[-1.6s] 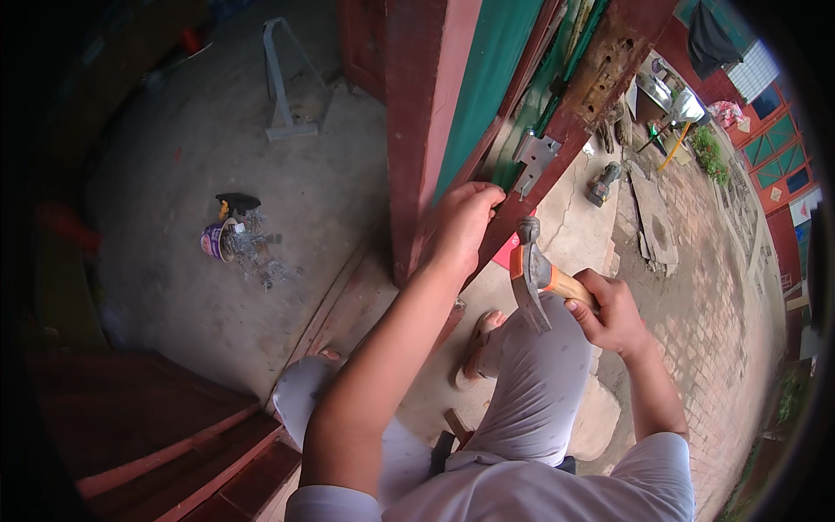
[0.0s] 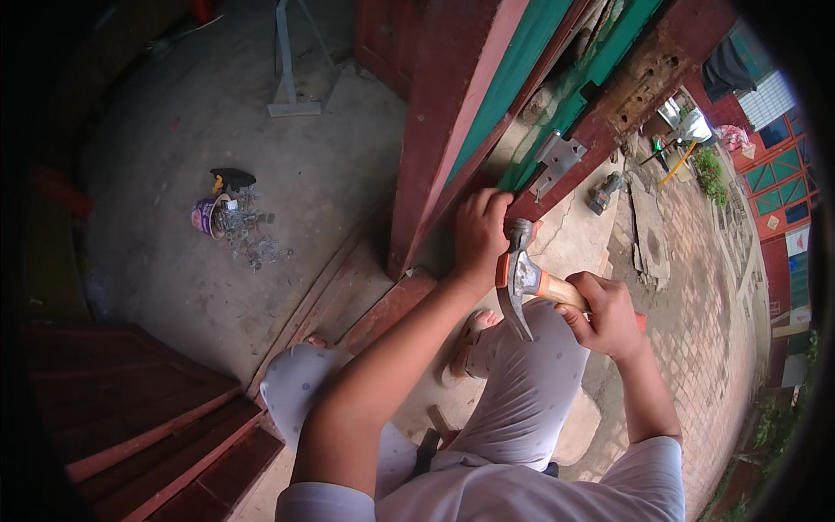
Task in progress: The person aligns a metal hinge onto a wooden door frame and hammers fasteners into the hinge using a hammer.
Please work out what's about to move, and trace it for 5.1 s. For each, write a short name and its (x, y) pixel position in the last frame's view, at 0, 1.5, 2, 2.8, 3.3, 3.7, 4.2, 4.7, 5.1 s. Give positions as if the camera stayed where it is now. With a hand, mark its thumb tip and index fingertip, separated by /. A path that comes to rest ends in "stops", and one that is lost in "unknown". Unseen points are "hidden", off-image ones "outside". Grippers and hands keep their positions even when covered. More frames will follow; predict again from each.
claw hammer with wooden and orange handle: (553, 288) (546, 265) (542, 269) (526, 297) (531, 275) (528, 279) (543, 335) stops
red wooden door with green screen: (594, 130) (562, 129) (554, 127) (541, 121) stops
metal hinge with fasteners: (557, 161) (557, 161) (557, 161) (557, 161) (557, 161) (557, 161) (557, 161) (537, 157) (537, 159)
left hand: (531, 222)/(512, 196) (523, 222)/(503, 195) (515, 221)/(502, 195) (517, 221)/(498, 196) (521, 222)/(497, 198) (521, 222)/(503, 199) (515, 196)/(488, 156) (523, 150)/(517, 126) (508, 151)/(504, 117)
right hand: (557, 305)/(570, 285) (547, 294)/(562, 285) (545, 296)/(559, 286) (534, 318)/(553, 306) (533, 307)/(551, 296) (538, 287)/(555, 278) (538, 347)/(559, 329) stops

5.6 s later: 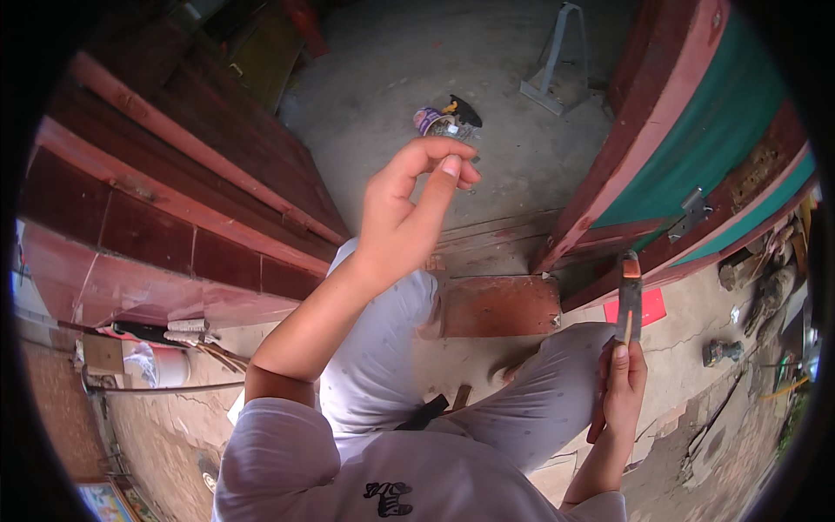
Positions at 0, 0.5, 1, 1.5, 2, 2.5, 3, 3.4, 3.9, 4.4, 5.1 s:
claw hammer with wooden and orange handle: (628, 326) (530, 327) (492, 373) hidden hidden hidden hidden hidden hidden (468, 366) (467, 335)
left hand: (450, 163)/(462, 154) (373, 331)/(367, 329) (385, 342)/(379, 336) (381, 362)/(383, 371) (276, 270)/(287, 272) (262, 320)/(257, 308) (424, 316)/(424, 301) (416, 297)/(418, 289) (411, 283)/(412, 279) (390, 284)/(392, 283) (218, 277)/(207, 269)
right hand: (628, 343)/(614, 352) (532, 316)/(525, 316) (474, 323)/(473, 331) (471, 333)/(472, 342) (481, 345)/(479, 353) (481, 346)/(478, 353) (485, 316)/(481, 322) (463, 274)/(461, 281) (447, 247)/(445, 256) (473, 290)/(468, 297) (495, 287)/(489, 294)

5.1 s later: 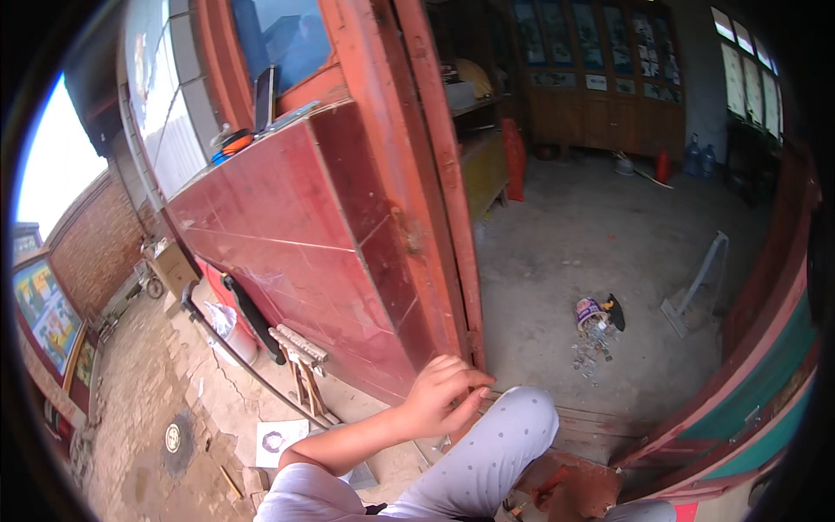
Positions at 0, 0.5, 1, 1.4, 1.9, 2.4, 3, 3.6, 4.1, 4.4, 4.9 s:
claw hammer with wooden and orange handle: (532, 501) (531, 511) (529, 521) outside (530, 520) outside outside outside outside outside hidden
silver metal hinge with pin: (290, 117) (290, 117) (314, 106) (332, 92) (518, 361) (572, 402) (570, 414) (587, 432) (618, 512) (587, 509) outside
left hand: (485, 374)/(487, 365) (272, 101)/(271, 100) (318, 109)/(310, 92) (286, 91)/(288, 83) (514, 373)/(518, 366) (577, 417)/(576, 414) (585, 427)/(592, 423) (594, 436)/(602, 431) outside (616, 515)/(627, 515) outside
right hand: (577, 472)/(569, 476) (575, 449)/(567, 455) (576, 465)/(567, 471) (559, 494)/(549, 497) (536, 504)/(533, 508) (533, 510)/(533, 513) (538, 520)/outside outside outside outside outside

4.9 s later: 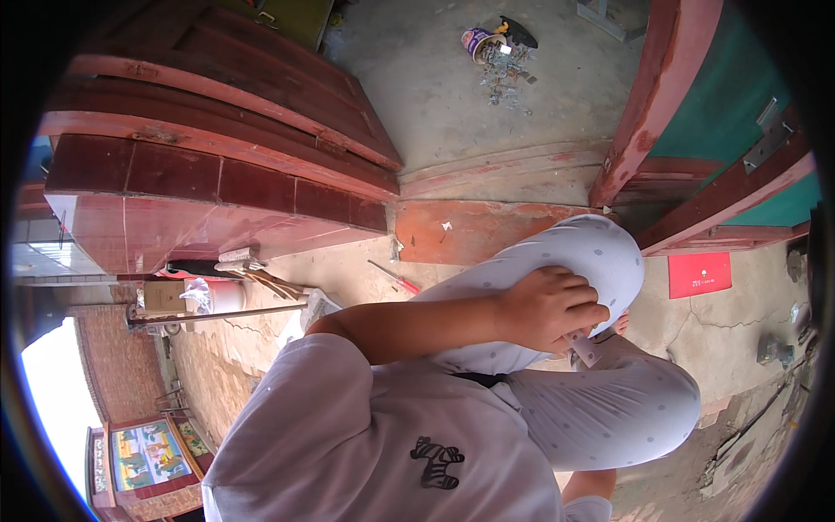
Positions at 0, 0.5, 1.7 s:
silver metal hinge with pin: (583, 347) (499, 234) hidden
red-handled screwdriver: (395, 278) (395, 278) (443, 371)
left hand: (580, 324)/(599, 316) (486, 216)/(481, 208) (694, 358)/(688, 360)
right hand: (626, 368)/(619, 367) (630, 374)/(624, 373) (720, 318)/(725, 307)

